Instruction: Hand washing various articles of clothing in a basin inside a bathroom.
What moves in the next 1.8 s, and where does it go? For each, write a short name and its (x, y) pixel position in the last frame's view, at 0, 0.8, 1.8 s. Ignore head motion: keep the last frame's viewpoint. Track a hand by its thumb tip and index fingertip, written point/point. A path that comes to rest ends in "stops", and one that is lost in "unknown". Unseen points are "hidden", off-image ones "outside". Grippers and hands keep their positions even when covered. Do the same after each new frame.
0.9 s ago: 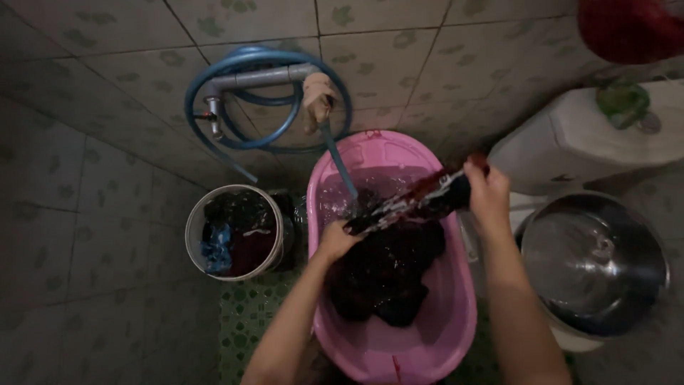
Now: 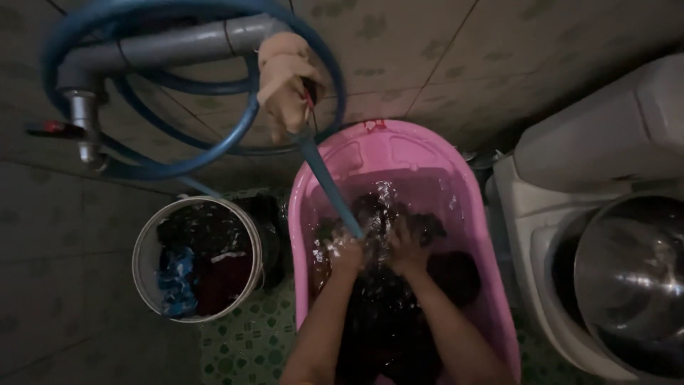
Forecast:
dark wet garment with red and white print: (378, 237) (390, 249) (397, 268)
left hand: (367, 257)/(366, 222) (382, 279)/(376, 263) (389, 264)/(391, 237)
right hand: (381, 258)/(389, 225) (393, 275)/(402, 241) (396, 250)/(403, 225)

